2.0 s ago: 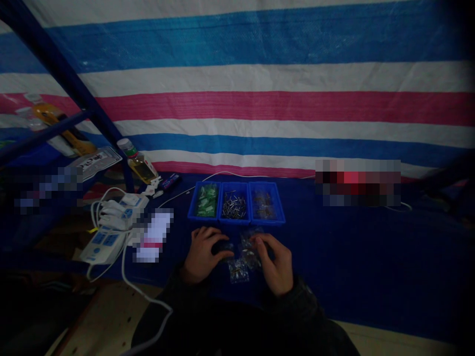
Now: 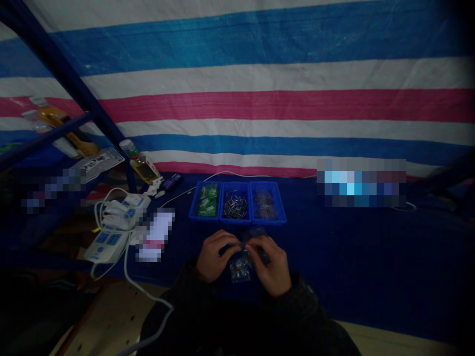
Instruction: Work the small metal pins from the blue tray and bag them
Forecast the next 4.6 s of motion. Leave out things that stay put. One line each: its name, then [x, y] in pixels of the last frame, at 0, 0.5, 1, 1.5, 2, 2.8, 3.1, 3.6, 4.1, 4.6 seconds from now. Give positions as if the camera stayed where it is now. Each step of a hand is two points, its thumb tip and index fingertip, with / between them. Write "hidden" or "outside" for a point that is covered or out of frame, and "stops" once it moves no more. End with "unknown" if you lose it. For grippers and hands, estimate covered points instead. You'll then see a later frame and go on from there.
left hand: [241, 247]/[242, 248] [240, 248]/[240, 254] [237, 244]/[234, 244] [237, 245]/[239, 243] [237, 246]/[235, 249] [238, 246]/[237, 246] [234, 242]/[239, 244] [238, 245]/[239, 244] [239, 247]/[238, 247] [232, 242]/[242, 243]
right hand: [249, 247]/[247, 249] [248, 249]/[244, 250] [249, 248]/[250, 243] [251, 250]/[242, 243] [249, 247]/[247, 240] [249, 247]/[246, 248] [250, 247]/[249, 241] [254, 249]/[244, 243] [249, 248]/[245, 246] [250, 247]/[249, 238]

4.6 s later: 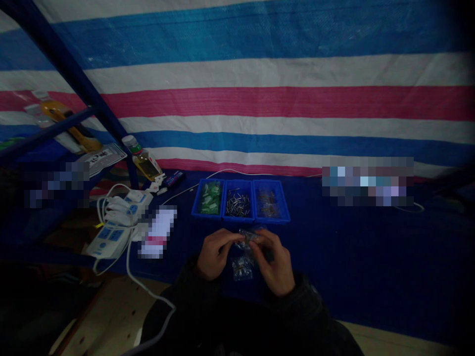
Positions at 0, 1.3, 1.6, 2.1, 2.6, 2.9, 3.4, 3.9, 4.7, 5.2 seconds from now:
small clear bag of metal pins: [247, 239] [247, 243] [254, 252] [255, 249] [255, 244] hidden hidden hidden hidden hidden
small clear bag of metal pins: [243, 268] [243, 268] [243, 268] [243, 268] [242, 259] [243, 251] [245, 246] [245, 245] stops
left hand: [235, 240]/[245, 241] [240, 246]/[243, 245] [239, 242]/[241, 248] [252, 264]/[249, 241] [253, 273]/[243, 255] [246, 249]/[238, 250] [243, 247]/[243, 246] [241, 244]/[241, 245] [238, 243]/[241, 241] [235, 239]/[245, 237]
right hand: [253, 246]/[252, 236] [251, 250]/[247, 242] [262, 246]/[254, 251] [265, 239]/[258, 229] [263, 239]/[255, 243] [247, 249]/[246, 245] [248, 248]/[243, 249] [248, 246]/[246, 246] [251, 247]/[250, 246] [253, 245]/[246, 240]

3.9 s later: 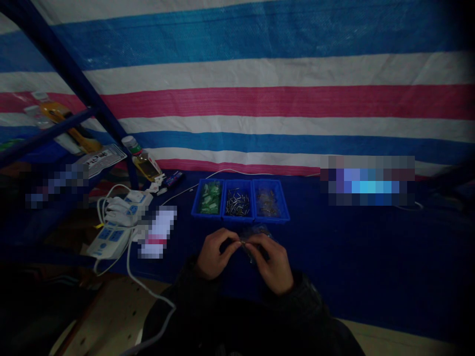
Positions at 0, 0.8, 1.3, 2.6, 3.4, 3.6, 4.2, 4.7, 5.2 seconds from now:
small clear bag of metal pins: [245, 244] [245, 241] [246, 241] [258, 253] [257, 255] [257, 255] hidden hidden hidden
left hand: [241, 243]/[241, 244] [238, 242]/[241, 240] [234, 238]/[245, 236] [241, 242]/[241, 243] [247, 250]/[250, 242] [240, 240]/[243, 240] [240, 243]/[243, 243] [241, 244]/[242, 245] [240, 242]/[237, 241]
right hand: [248, 245]/[246, 245] [251, 246]/[249, 245] [253, 244]/[246, 239] [272, 245]/[260, 249] [269, 236]/[260, 237] [266, 236]/[258, 238] [251, 242]/[253, 230] [247, 246]/[247, 233] [247, 247]/[249, 239]

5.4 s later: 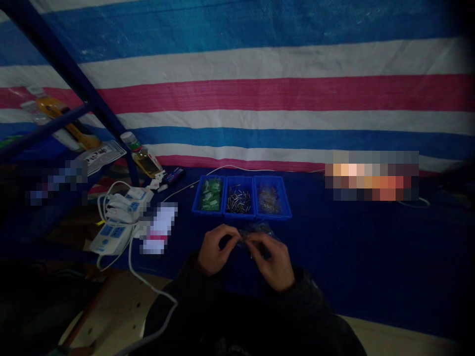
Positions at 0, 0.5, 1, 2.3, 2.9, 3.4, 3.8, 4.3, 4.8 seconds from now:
small clear bag of metal pins: [244, 238] [247, 238] [246, 238] [257, 247] [256, 249] [256, 258] [256, 258] [256, 258] hidden
left hand: [238, 238]/[241, 237] [241, 239]/[242, 240] [236, 235]/[243, 235] [238, 236]/[240, 234] [254, 260]/[253, 245] [257, 269]/[252, 242] [251, 252]/[252, 248] [239, 237]/[240, 238] [242, 240]/[243, 240]
right hand: [251, 244]/[247, 243] [253, 241]/[249, 241] [254, 242]/[248, 238] [269, 243]/[261, 247] [267, 234]/[259, 231] [265, 234]/[258, 235] [265, 234]/[258, 236] [257, 236]/[255, 230] [251, 241]/[246, 241]

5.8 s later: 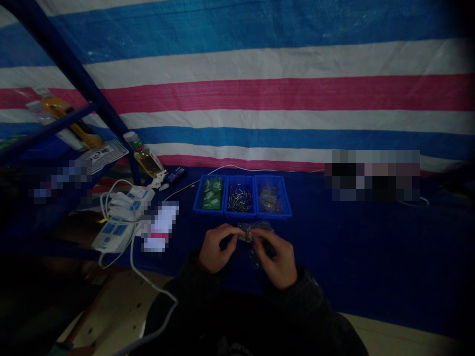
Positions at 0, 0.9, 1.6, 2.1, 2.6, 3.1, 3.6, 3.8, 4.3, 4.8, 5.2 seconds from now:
small clear bag of metal pins: [246, 234] [245, 235] [258, 258] stops
small clear bag of metal pins: hidden [262, 228] [255, 233] [254, 233] [247, 229] [248, 233] [247, 234] [247, 237] [247, 235] [248, 235] [254, 229]
left hand: [238, 237]/[246, 238] [238, 236]/[242, 237] [247, 243]/[250, 237] [247, 242]/[251, 231] [235, 227]/[238, 230] [242, 237]/[243, 236] [245, 240]/[241, 233] [243, 238]/[246, 236] [236, 233]/[250, 233] [245, 239]/[244, 239] [243, 236]/[240, 237]
right hand: [256, 240]/[250, 235] [253, 242]/[246, 239] [270, 231]/[265, 220] [269, 231]/[262, 231] [262, 233]/[257, 229] [256, 238]/[253, 242] [253, 241]/[254, 238] [254, 240]/[250, 241] [257, 238]/[251, 234] [253, 240]/[252, 240] [264, 236]/[263, 229]

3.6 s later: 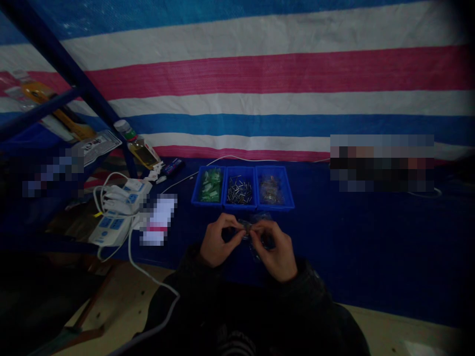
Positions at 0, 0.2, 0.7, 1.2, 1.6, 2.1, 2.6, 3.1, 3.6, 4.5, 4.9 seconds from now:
small clear bag of metal pins: [255, 251] [255, 251] [255, 251] [255, 251] [255, 251] [255, 251] [258, 250] [255, 239] [249, 232] [246, 232] [245, 233]
small clear bag of metal pins: [246, 227] [247, 230] [247, 228] [247, 228] [254, 222] [262, 238] [260, 233] hidden hidden hidden hidden
left hand: [244, 233]/[240, 227] [242, 231]/[246, 229] [235, 226]/[249, 226] [244, 232]/[244, 233] [242, 229]/[239, 230] [257, 256]/[253, 239] [256, 255]/[253, 245] [250, 242]/[249, 242] [247, 236]/[244, 235] [245, 235]/[244, 234] [244, 235]/[243, 238]
right hand: [253, 234]/[253, 231] [254, 234]/[249, 235] [257, 231]/[250, 227] [252, 233]/[251, 234] [265, 229]/[263, 222] [279, 230]/[267, 240] [266, 226]/[257, 221] [266, 225]/[261, 223] [256, 230]/[252, 231] [249, 235]/[248, 241] [249, 237]/[247, 240]

